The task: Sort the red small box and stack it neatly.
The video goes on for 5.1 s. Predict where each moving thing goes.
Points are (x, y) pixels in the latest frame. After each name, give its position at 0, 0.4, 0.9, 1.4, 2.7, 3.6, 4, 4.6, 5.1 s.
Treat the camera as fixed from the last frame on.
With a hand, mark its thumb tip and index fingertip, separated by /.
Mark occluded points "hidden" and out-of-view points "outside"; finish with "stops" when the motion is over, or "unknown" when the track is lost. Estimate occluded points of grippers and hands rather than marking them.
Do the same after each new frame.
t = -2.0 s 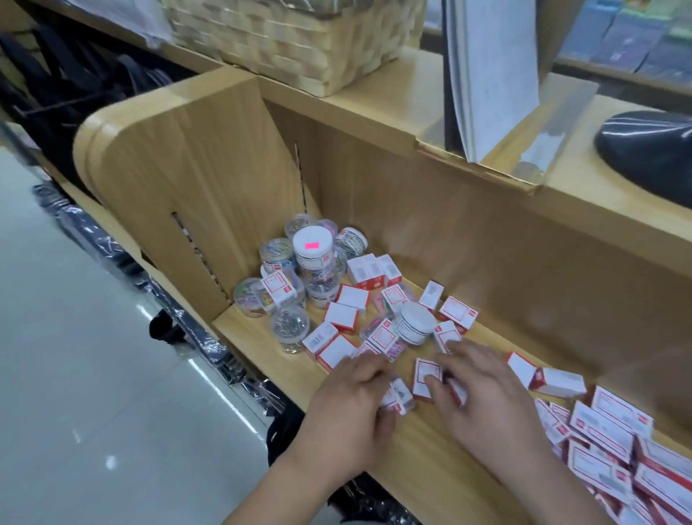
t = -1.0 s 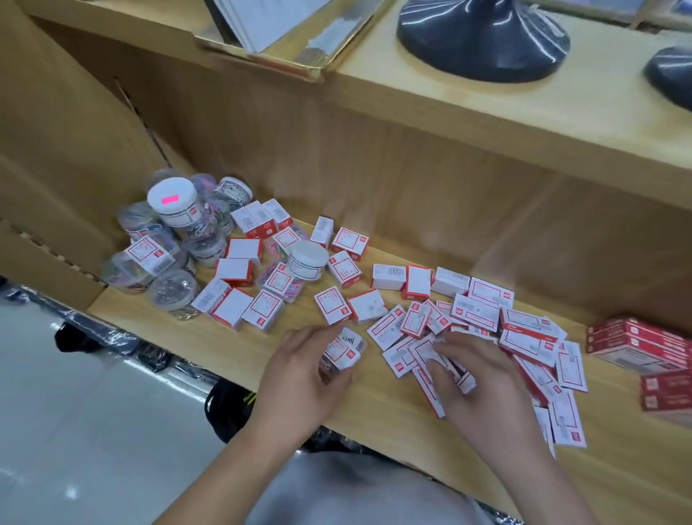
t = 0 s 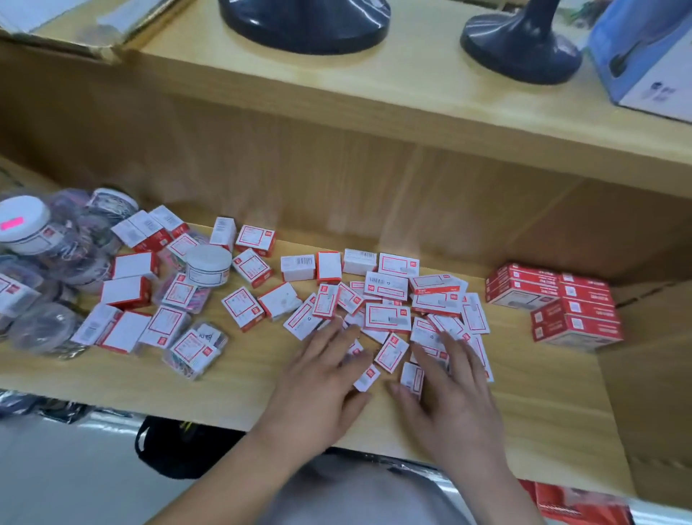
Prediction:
thick red and white box: (279, 300) (279, 300) (279, 300) (279, 300) (279, 300) (301, 291) (263, 262) (199, 308) (199, 308)
thick red and white box: (297, 267) (297, 267) (297, 267) (297, 267) (297, 267) (297, 267) (255, 270) (192, 274) (141, 277)
left hand: (368, 395)/(366, 359) (376, 366)/(369, 313) (378, 369)/(373, 344) (379, 342)/(380, 309) (322, 350)/(320, 324) (206, 348)/(230, 325) (189, 335)/(201, 320) (186, 376)/(180, 325) (105, 344)/(115, 317)
right hand: (396, 387)/(416, 351) (409, 377)/(424, 371) (418, 371)/(426, 343) (449, 342)/(461, 316) (383, 296)/(386, 278) (286, 296)/(293, 264) (256, 273)/(262, 259) (306, 308)/(291, 293) (136, 291)/(122, 266)

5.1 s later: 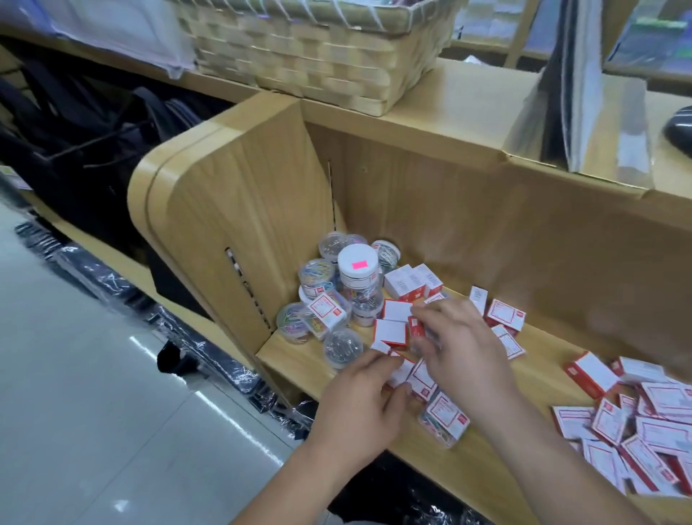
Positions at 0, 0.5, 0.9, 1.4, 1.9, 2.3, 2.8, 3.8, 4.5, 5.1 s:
clear plastic case of clips: (444, 418) (444, 418) (445, 413) (425, 379) (430, 393) stops
thick red and white box: (416, 328) (406, 312) stops
thick red and white box: (639, 370) (639, 370) (639, 370) (639, 370) (639, 370) (639, 370) (639, 370) (639, 370) (639, 370) (661, 397)
left hand: (406, 386)/(409, 362) (404, 410)/(411, 387) (446, 454)/(445, 424) (475, 447)/(482, 422) outside (641, 522)/(635, 473) (590, 479)/(579, 415) (687, 467)/(690, 436) outside outside/(685, 430)
right hand: (418, 341)/(415, 317) (422, 373)/(425, 354) (463, 435)/(479, 381) (545, 454)/(541, 424) outside outside outside outside outside outside

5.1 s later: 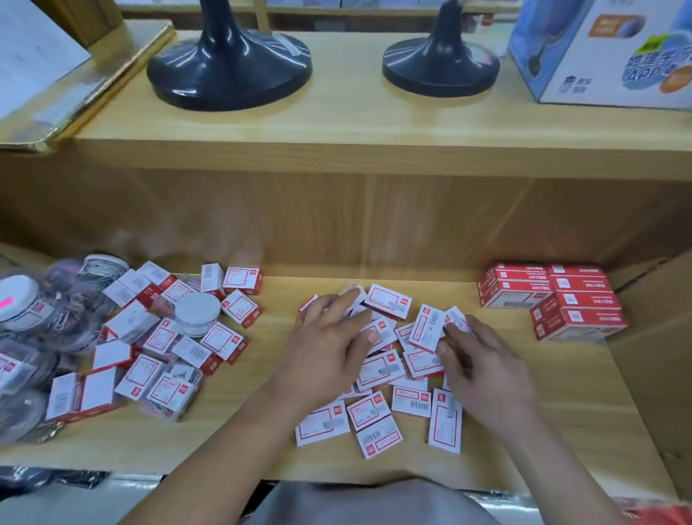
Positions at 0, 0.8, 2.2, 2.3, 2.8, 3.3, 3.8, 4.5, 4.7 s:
small red and white staple box: (388, 301) (388, 301) (375, 309) (375, 310) (442, 334) (480, 352) (485, 333) (457, 297) (455, 303)
small red and white staple box: (456, 323) (433, 336) (440, 319) (445, 322) (503, 343) (524, 334) (483, 342) (456, 313) (453, 318)
thick red and white box: (309, 305) hidden (145, 324) stops
thick red and white box: (351, 297) hidden (173, 291) stops
left hand: (369, 331)/(369, 314) (198, 292)/(203, 259) (368, 320)/(380, 308) (362, 315)/(380, 300) (436, 333)/(448, 328) (463, 351)/(477, 347) (470, 336)/(479, 312) (442, 296)/(449, 288) (443, 300)/(452, 297)
right hand: (446, 349)/(450, 332) (285, 318)/(283, 314) (431, 337)/(436, 322) (432, 341)/(442, 323) (502, 347)/(502, 334) (513, 335)/(508, 310) (488, 348)/(473, 322) (460, 319)/(473, 325) (459, 324)/(468, 324)

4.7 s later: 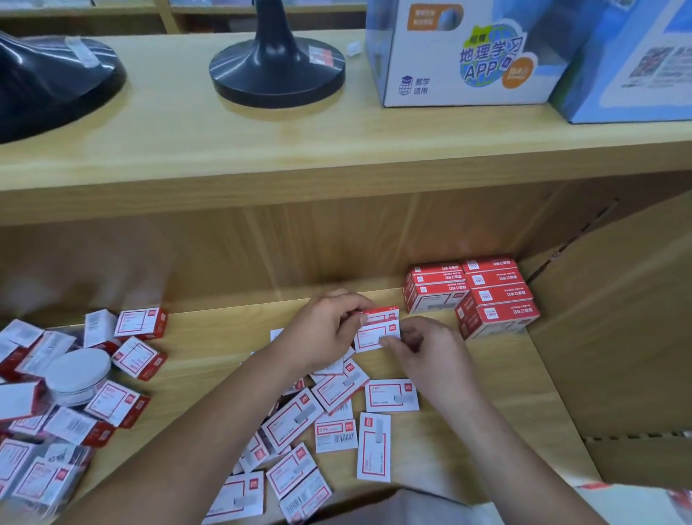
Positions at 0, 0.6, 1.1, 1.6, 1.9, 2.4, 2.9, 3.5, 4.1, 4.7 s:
small red and white staple box: (378, 315) (383, 287) (385, 282) stops
small red and white staple box: (376, 332) (385, 295) (385, 291) stops
small red and white staple box: (391, 395) (391, 395) (391, 395) (390, 395) (401, 397) (416, 409) (420, 410) (383, 303) (386, 294) (386, 294)
small red and white staple box: (374, 447) (374, 447) (374, 447) (374, 447) (376, 437) (413, 442) (416, 416) (382, 310) (388, 304) (387, 304)
small red and white staple box: hidden hidden hidden hidden (289, 414) (289, 414) (289, 414) hidden hidden (285, 372)
left hand: (364, 315)/(374, 309) (373, 306)/(363, 289) (375, 289)/(356, 297) (350, 329)/(345, 327) (395, 469)/(356, 439) (402, 458)/(413, 434) (410, 430)/(398, 411) (374, 318)/(362, 307) (379, 311)/(358, 313) (300, 387)/(289, 372)
right hand: (384, 336)/(394, 334) (404, 320)/(412, 329) (405, 326)/(408, 329) (397, 394)/(402, 370) (407, 410)/(413, 386) (432, 412)/(429, 394) (431, 427)/(433, 401) (406, 331)/(409, 331) (412, 339)/(412, 333) (345, 384)/(348, 362)

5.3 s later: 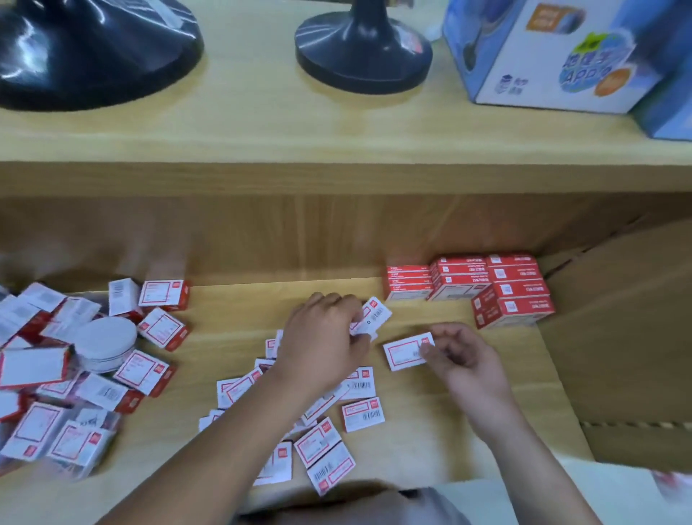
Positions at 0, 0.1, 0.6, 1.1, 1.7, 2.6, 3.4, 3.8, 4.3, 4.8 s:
small red and white staple box: (370, 317) (374, 317) (402, 347) (414, 358) (427, 340) (413, 302) stops
small red and white staple box: (410, 351) (419, 343) (447, 342) (449, 341) (431, 332) (413, 293) stops
small red and white staple box: (324, 402) (324, 402) (324, 402) (324, 402) (324, 402) (324, 402) (324, 402) (331, 397) (381, 385) (389, 377)
small red and white staple box: (358, 383) (358, 383) (358, 383) (358, 383) (358, 383) (358, 383) (358, 383) (373, 381) (436, 360) (443, 369)
left hand: (365, 336)/(357, 320) (365, 334)/(359, 318) (400, 361)/(398, 350) (397, 361)/(418, 324) (416, 341)/(416, 329) (398, 311)/(380, 316) (317, 439)/(302, 409) (326, 414)/(307, 395) (362, 393)/(369, 377) (372, 386)/(379, 366)
right hand: (419, 350)/(427, 334) (431, 345)/(438, 333) (459, 344)/(469, 335) (459, 348)/(468, 339) (444, 350)/(445, 326) (431, 308)/(436, 311) (369, 400)/(370, 349) (381, 391)/(385, 379) (459, 376)/(453, 367) (449, 386)/(453, 369)

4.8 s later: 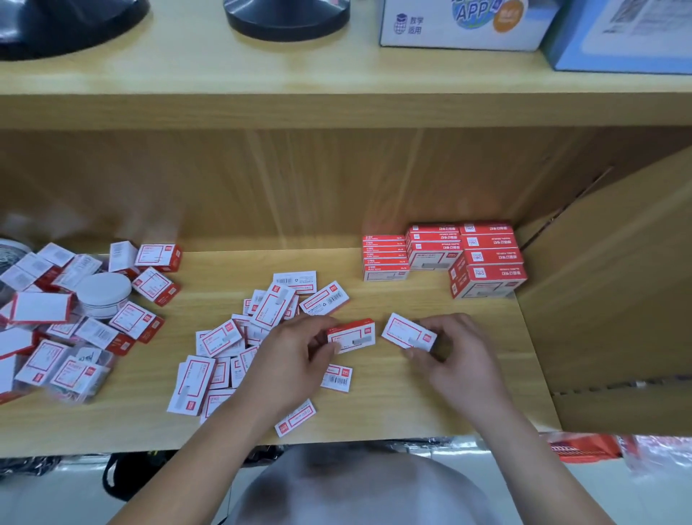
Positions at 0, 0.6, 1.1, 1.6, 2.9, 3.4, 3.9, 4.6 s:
small red and white staple box: (351, 336) (363, 330) (378, 339) (391, 315) (386, 285) stops
small red and white staple box: (409, 332) (393, 333) (375, 329) (389, 306) (386, 276) stops
small red and white staple box: (324, 300) (324, 300) (324, 300) (324, 300) (324, 300) (324, 300) (385, 322) (388, 295)
small red and white staple box: (272, 305) (272, 305) (272, 305) (272, 305) hidden (274, 295) (324, 301) (345, 321)
left hand: (336, 344)/(342, 325) (347, 338)/(354, 322) (357, 354)/(372, 321) (369, 324)/(381, 304) (313, 301)/(301, 291) (264, 323)/(265, 289) (316, 323)/(303, 312) (333, 333)/(337, 321)
right hand: (414, 349)/(417, 332) (391, 333)/(394, 326) (364, 360)/(377, 316) (404, 320)/(404, 319) (410, 302)/(412, 296) (336, 317)/(328, 315) (395, 329)/(398, 320) (405, 302)/(410, 297)

